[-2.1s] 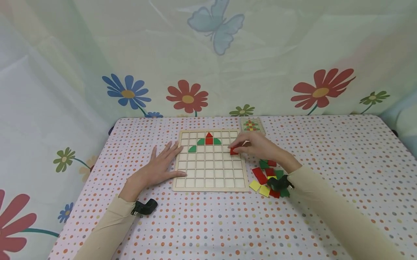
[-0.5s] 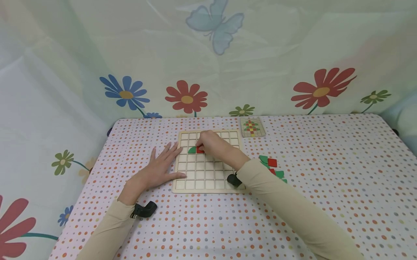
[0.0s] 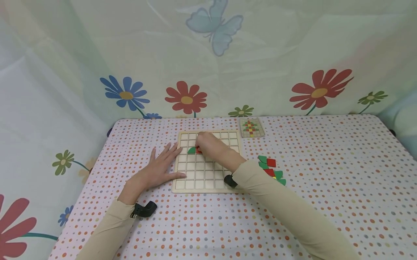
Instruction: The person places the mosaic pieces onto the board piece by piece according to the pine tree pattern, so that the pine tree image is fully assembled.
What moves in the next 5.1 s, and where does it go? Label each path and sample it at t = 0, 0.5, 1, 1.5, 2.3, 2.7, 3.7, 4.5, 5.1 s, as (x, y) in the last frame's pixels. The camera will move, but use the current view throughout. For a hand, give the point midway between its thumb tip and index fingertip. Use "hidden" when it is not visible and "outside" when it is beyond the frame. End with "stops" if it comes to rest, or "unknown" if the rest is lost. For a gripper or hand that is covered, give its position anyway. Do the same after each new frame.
yellow square tile: (254, 188) (254, 188) (254, 188) (254, 187) (255, 187) (255, 188) (254, 192) (219, 155) (208, 149)
right hand: (209, 148) (216, 158) (257, 186) (262, 192) (260, 191) (262, 191) (262, 196) (228, 155) (215, 148)

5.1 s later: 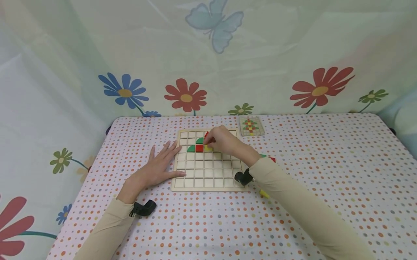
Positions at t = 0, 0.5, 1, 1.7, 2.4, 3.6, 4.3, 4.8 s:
right hand: (215, 146) (213, 146) (214, 146) (226, 156) (285, 180) (276, 175) (272, 175) (275, 179)

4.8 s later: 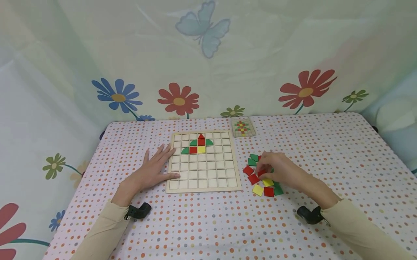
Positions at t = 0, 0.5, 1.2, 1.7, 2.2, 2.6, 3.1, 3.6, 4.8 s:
red square tile: (262, 173) (245, 162) (211, 148) stops
green quarter-circle tile: (252, 162) hidden hidden hidden hidden hidden hidden (242, 162) (244, 160)
right hand: (266, 177) (251, 166) (218, 146) (216, 147) (217, 147) (222, 153) (254, 163) (255, 163) (252, 163)

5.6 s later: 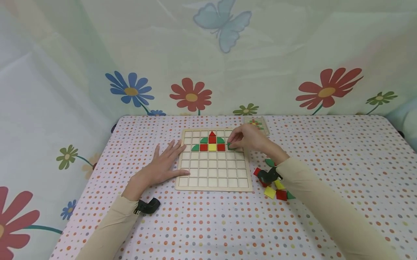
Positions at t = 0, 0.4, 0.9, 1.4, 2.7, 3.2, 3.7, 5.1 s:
green quarter-circle tile: hidden hidden hidden hidden (287, 183) (287, 183) (291, 183) (224, 158)
right hand: (239, 146) (238, 147) (237, 148) (267, 187) (294, 186) (295, 187) (294, 188) (231, 161)

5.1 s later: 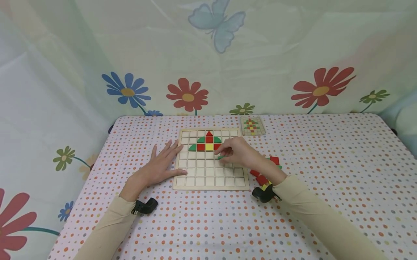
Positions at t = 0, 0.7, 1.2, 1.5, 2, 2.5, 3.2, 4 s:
green quarter-circle tile: (221, 157) (203, 154) stops
right hand: (228, 160) (210, 154) (208, 155) (207, 156) (209, 155) (247, 156) (280, 161) (281, 156)

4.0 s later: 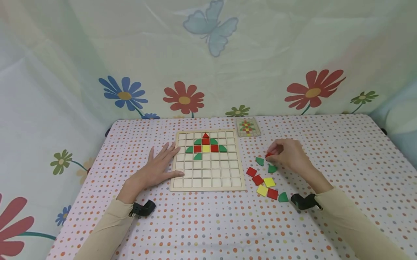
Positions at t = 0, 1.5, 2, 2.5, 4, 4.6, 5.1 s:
red square tile: (270, 155) (206, 155) stops
green quarter-circle tile: (272, 169) (272, 169) (272, 169) hidden (271, 167) (257, 161) (227, 155)
right hand: (276, 156) (213, 155) (213, 155) (233, 165) (278, 170) (263, 166) (234, 160)

